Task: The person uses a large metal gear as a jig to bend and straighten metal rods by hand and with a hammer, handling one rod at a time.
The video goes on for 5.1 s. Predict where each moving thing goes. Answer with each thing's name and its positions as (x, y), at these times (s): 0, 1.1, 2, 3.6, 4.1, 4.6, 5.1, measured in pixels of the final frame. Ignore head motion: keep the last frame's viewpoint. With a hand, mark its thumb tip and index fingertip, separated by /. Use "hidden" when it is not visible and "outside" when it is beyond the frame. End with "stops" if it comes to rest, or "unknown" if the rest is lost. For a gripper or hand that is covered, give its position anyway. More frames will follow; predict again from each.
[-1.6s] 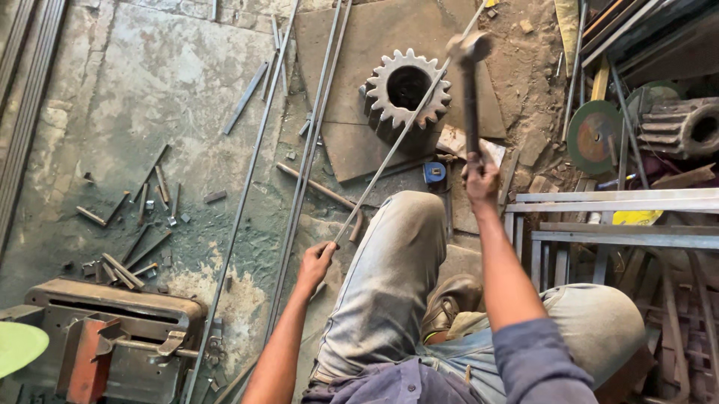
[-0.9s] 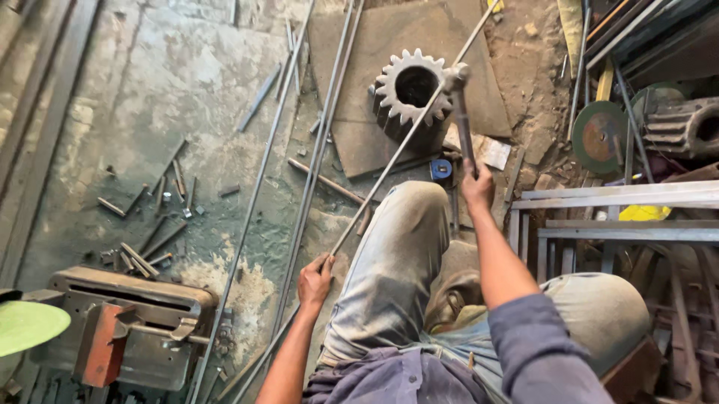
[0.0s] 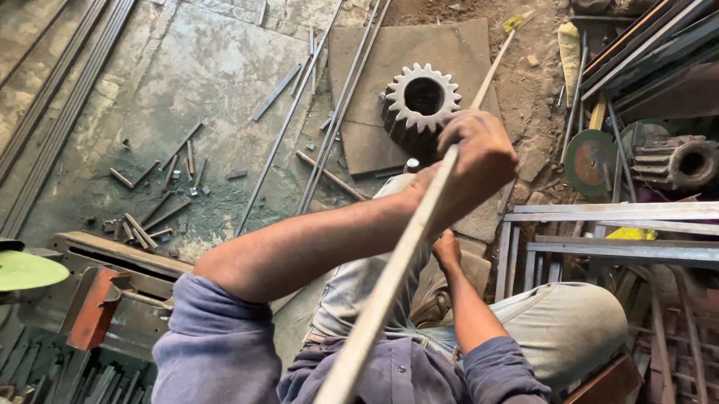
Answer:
long thin square steel rod: (445, 171) (351, 194) (377, 181) (395, 146) (395, 147) (393, 151) (390, 150)
hammer: (416, 171) (425, 175) (482, 102) hidden hidden hidden hidden
left hand: (462, 126)/(459, 125) (316, 236)/(313, 235) (296, 278)/(295, 275) (351, 209)/(349, 210) stops
right hand: (432, 230)/(437, 230) (429, 230)/(426, 238) (472, 147)/(465, 161) unknown

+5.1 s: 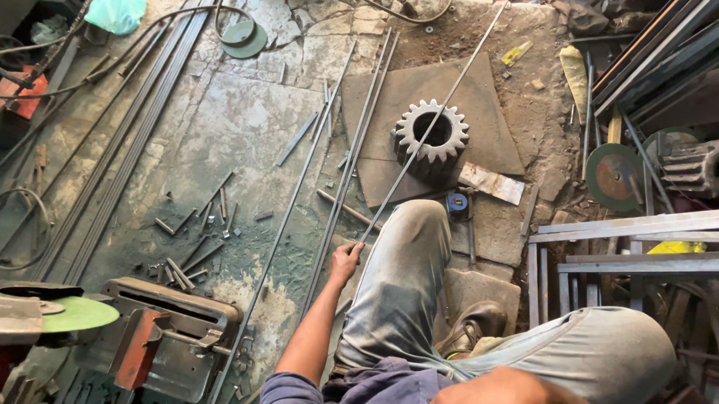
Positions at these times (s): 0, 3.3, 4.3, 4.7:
left hand: (362, 245)/(361, 245) (356, 231)/(356, 230) (340, 249)/(341, 241) (341, 249)/(341, 241)

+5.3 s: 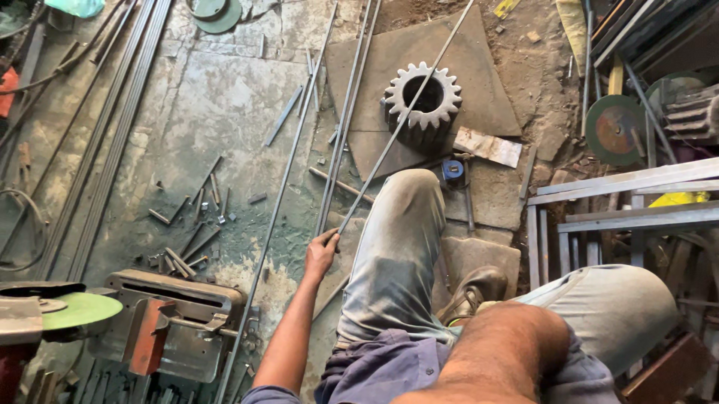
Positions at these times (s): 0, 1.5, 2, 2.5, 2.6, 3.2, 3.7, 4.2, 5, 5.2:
long thin square steel rod: (376, 166) (382, 153) (388, 154) (393, 150) (393, 149) (393, 144) (422, 135) (566, 61) (438, 97) (406, 127)
hammer: (443, 267) (437, 243) (446, 258) (452, 216) (452, 214) (452, 212) (455, 214) (458, 214) stops
left hand: (338, 234)/(338, 227) (326, 252)/(329, 259) (354, 215)/(356, 219) (361, 203)/(359, 206) (361, 204)/(359, 207) (356, 201)/(355, 204) (397, 188)/(402, 195) (563, 114)/(599, 84) (415, 151)/(425, 161) (365, 215)/(367, 228)

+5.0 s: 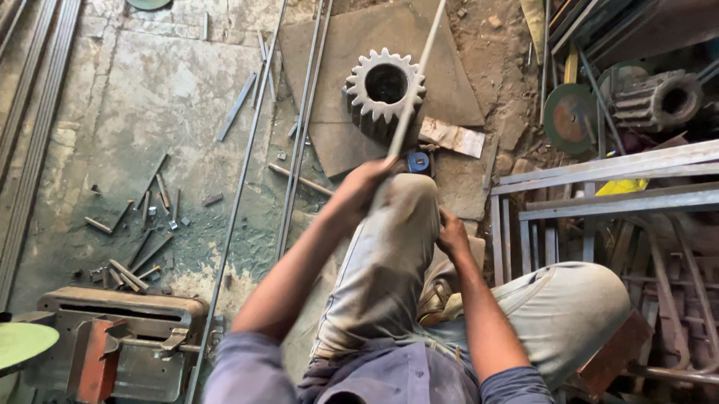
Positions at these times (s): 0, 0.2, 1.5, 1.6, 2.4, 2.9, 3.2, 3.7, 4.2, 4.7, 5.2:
long thin square steel rod: (411, 99) (374, 124) (357, 153) (353, 159) (343, 178) (308, 190) (293, 175) (413, 177) (317, 214) (342, 202) (346, 184)
hammer: (439, 215) (436, 213) (416, 177) (430, 151) (441, 78) (427, 137) (409, 176) (393, 170) (423, 192) (434, 110) (444, 77)
left hand: (390, 157)/(400, 167) (337, 220)/(339, 233) (346, 185)/(342, 180) (345, 188)/(341, 183) (330, 221)/(327, 216) (310, 202)/(304, 208) (358, 136)/(356, 141) (427, 122)/(428, 120) (307, 230)/(303, 231) (298, 291)/(295, 287) (266, 348)/(261, 343)
right hand: (430, 220)/(434, 208) (426, 216)/(429, 205) (423, 214)/(418, 219) (436, 194)/(431, 200) (443, 122)/(447, 120) (436, 172)/(444, 168) (422, 210)/(427, 205) (426, 231)/(421, 227) (430, 210)/(427, 226) (443, 158)/(443, 158) (448, 131)/(448, 130)

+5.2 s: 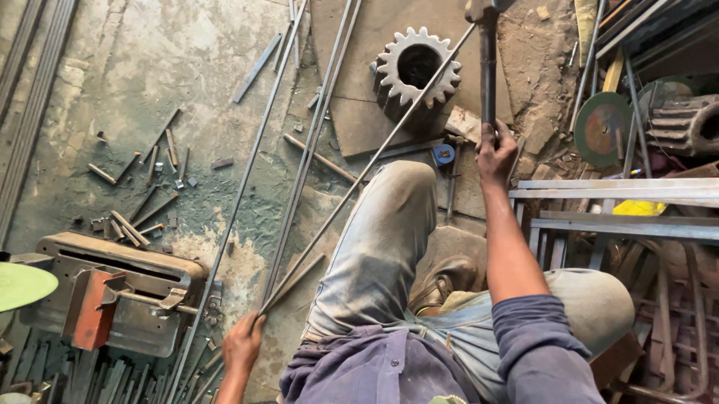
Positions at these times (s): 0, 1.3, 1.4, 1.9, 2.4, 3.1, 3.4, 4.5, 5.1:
long thin square steel rod: (368, 166) (430, 96) (433, 99) (433, 99) (421, 101) (425, 84) (422, 76) (633, 42) (548, 68)
hammer: (489, 67) (452, 207) (449, 204) (453, 203) (452, 198) (447, 194) (454, 202) hidden hidden
left hand: (263, 317)/(258, 312) (351, 167)/(353, 161) (326, 139)/(344, 126) (365, 120)/(309, 70) (318, 251)/(307, 243) (353, 195)/(350, 185) (358, 179)/(359, 170) (658, 71)/(681, 106) (531, 70)/(576, 100)
right hand: (482, 126)/(482, 125) (444, 207)/(439, 197) (443, 209)/(443, 192) (454, 204)/(455, 195) (454, 204)/(448, 192) (453, 204)/(447, 191) (457, 207)/(451, 193) (432, 214)/(444, 203) (437, 214)/(440, 204)

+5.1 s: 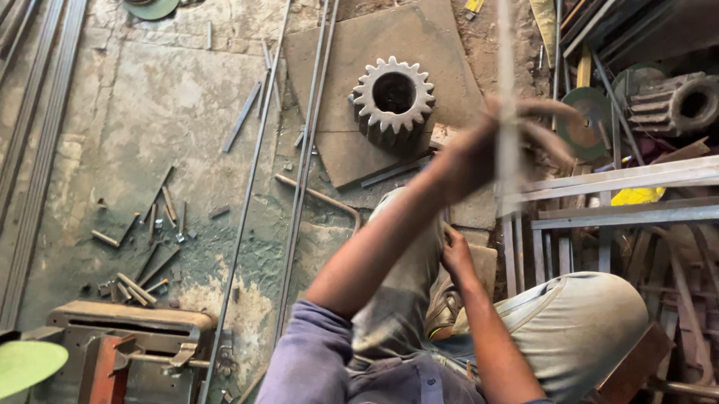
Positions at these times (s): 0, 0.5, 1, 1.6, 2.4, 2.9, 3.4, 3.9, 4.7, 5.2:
long thin square steel rod: (507, 95) (387, 128) (378, 162) (387, 161) (399, 135) (454, 156) (474, 109) (277, 176) (377, 255) (449, 245)
hammer: hidden (425, 175) (440, 96) (421, 167) hidden hidden hidden hidden hidden hidden
left hand: (484, 110)/(534, 128) (357, 220)/(354, 222) (353, 252)/(348, 251) (347, 272)/(342, 271) (356, 249)/(351, 258) (391, 254)/(388, 254) (432, 305)/(390, 250) outside (396, 221)/(383, 224) (444, 266)/(443, 250)
right hand: (435, 237)/(437, 226) (431, 238)/(429, 230) (438, 152)/(442, 144) (428, 232)/(427, 226) (457, 191)/(454, 180) (489, 155)/(445, 147) unknown

